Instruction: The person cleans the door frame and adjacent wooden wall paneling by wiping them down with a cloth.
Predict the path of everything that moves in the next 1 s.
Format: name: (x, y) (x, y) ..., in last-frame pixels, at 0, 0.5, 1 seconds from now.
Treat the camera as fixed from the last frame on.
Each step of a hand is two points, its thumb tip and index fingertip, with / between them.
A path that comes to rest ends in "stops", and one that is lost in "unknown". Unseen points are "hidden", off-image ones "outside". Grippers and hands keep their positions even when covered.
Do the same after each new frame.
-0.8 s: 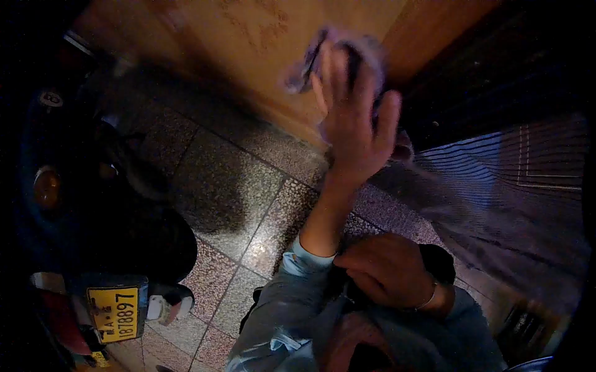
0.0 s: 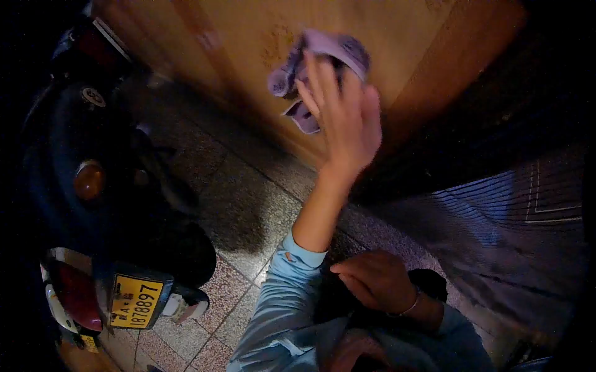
purple cleaning cloth: (322, 71) (372, 17) (359, 137)
left hand: (366, 88)/(345, 62) (425, 57)/(420, 20) (387, 158)/(380, 138)

